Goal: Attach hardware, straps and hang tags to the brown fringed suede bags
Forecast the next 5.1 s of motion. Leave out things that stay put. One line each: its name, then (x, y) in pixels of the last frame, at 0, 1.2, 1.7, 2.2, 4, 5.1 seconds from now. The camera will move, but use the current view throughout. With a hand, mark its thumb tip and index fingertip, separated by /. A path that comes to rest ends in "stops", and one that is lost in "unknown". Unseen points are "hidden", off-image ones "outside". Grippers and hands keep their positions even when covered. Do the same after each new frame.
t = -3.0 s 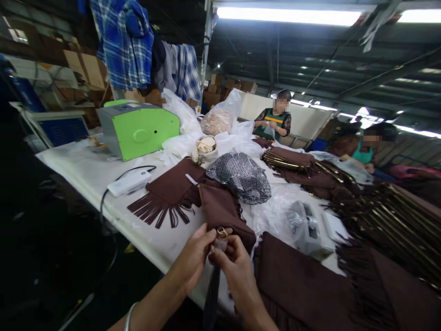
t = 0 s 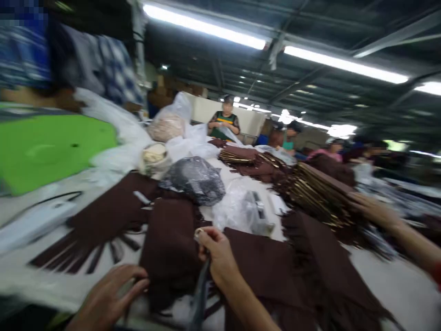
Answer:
brown fringed suede bag: (170, 248) (147, 244) (173, 240) (177, 248) (287, 242) hidden
plastic-wrapped strap with gold clasp: (200, 292) (185, 258) (197, 247) (200, 251) (289, 239) hidden
left hand: (144, 277)/(143, 278) (146, 191)/(152, 189) (178, 206)/(184, 201) (188, 209)/(191, 208) (277, 190)/(271, 187) (133, 219)/(136, 216)
right hand: (197, 233)/(198, 235) (184, 213)/(189, 211) (193, 191)/(196, 194) (193, 198)/(197, 204) (324, 268)/(303, 258) unknown

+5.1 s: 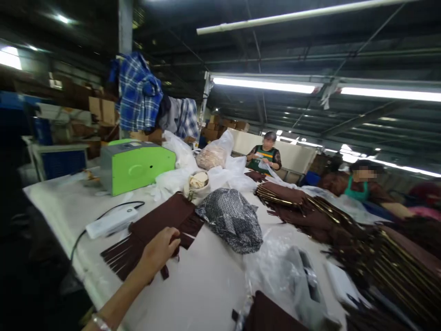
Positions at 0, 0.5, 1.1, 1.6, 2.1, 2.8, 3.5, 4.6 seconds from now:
brown fringed suede bag: (164, 225) (168, 227) (196, 244) (208, 272) (187, 268) (185, 277) (170, 258) (177, 258)
plastic-wrapped strap with gold clasp: hidden hidden hidden hidden hidden hidden outside (193, 303)
left hand: (177, 239)/(179, 237) (158, 212)/(153, 212) (187, 272)/(197, 270) (172, 319)/(184, 295) (184, 242)/(188, 209) (166, 310)/(183, 292) outside/(156, 330) (172, 303)/(184, 301)

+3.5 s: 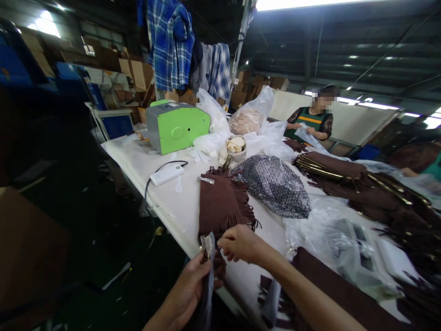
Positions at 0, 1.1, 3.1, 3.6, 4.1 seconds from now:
brown fringed suede bag: (220, 207) (230, 208) hidden hidden hidden
plastic-wrapped strap with gold clasp: (207, 285) (248, 242) hidden hidden (261, 253)
left hand: (215, 258)/(218, 252) (229, 238)/(240, 239) unknown
right hand: (222, 243)/(223, 252) (251, 233)/(245, 232) unknown

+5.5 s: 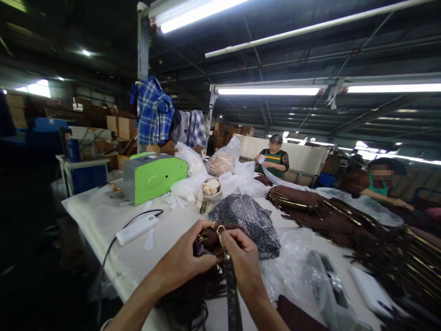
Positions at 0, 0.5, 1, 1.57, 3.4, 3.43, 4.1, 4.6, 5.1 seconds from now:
brown fringed suede bag: (196, 276) (183, 283) (184, 281) (194, 279) outside outside outside stops
brown fringed suede bag: (300, 317) (300, 317) (300, 317) (300, 317) (300, 317) (300, 317) outside outside outside
plastic-wrapped strap with gold clasp: (232, 292) (263, 323) (268, 326) outside outside outside hidden hidden hidden
left hand: (209, 256)/(218, 231) (225, 256)/(226, 258) (229, 258)/(231, 264) (235, 272)/(242, 264) (273, 307)/(272, 307) (272, 306)/(271, 307) (283, 317)/(278, 304) (270, 313)/(258, 297) (214, 281)/(209, 279)
right hand: (223, 233)/(220, 240) (234, 245)/(235, 250) (236, 249)/(238, 255) (245, 279)/(245, 268) outside outside outside outside outside

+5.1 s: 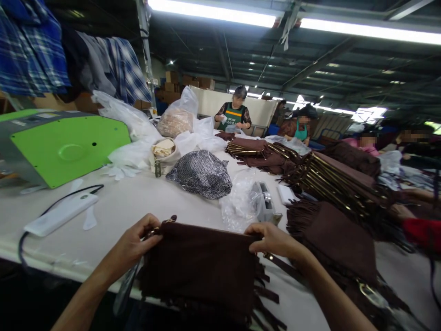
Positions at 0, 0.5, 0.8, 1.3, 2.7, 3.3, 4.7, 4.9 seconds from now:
brown fringed suede bag: (203, 265) (199, 262) (196, 264) (191, 252) (196, 249) (198, 256) (189, 259) (189, 256)
plastic-wrapped strap with gold clasp: (126, 287) hidden hidden hidden (115, 225) stops
brown wrist strap with gold clip: (286, 268) (267, 264) (257, 262) (274, 260) (256, 240) (263, 243) (277, 268) (246, 229)
left hand: (164, 233)/(160, 233) (136, 242)/(135, 249) (129, 252)/(132, 261) unknown
right hand: (256, 250)/(247, 243) (250, 247)/(244, 242) (248, 243)/(246, 241) (245, 218)/(245, 217) (253, 237)/(250, 238) (259, 242)/(253, 235) (239, 229)/(241, 234) (240, 225)/(240, 230)

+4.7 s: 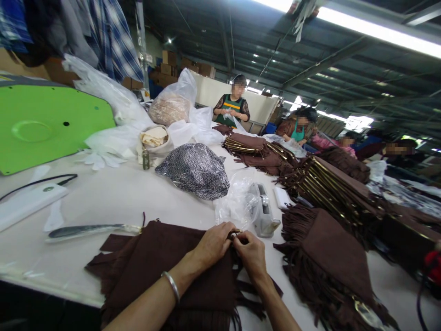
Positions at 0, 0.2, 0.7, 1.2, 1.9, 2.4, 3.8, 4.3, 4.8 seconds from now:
brown fringed suede bag: (176, 271) (176, 267) (162, 261) (181, 266) (208, 234) (354, 260) (344, 239) (334, 234) (354, 246)
plastic-wrapped strap with gold clasp: (86, 230) (86, 230) (86, 230) (73, 234) hidden hidden (321, 272) (295, 272) (357, 297)
brown wrist strap with gold clip: (274, 285) (241, 237) (249, 243) (258, 250) (262, 260) hidden outside outside outside
left hand: (229, 240)/(236, 234) (227, 241)/(237, 224) (226, 245)/(229, 231) (132, 234)/(142, 229) (139, 245)/(147, 227) (249, 273)/(271, 246) (319, 255)/(323, 242) (319, 254)/(321, 259) (326, 280)/(338, 262)

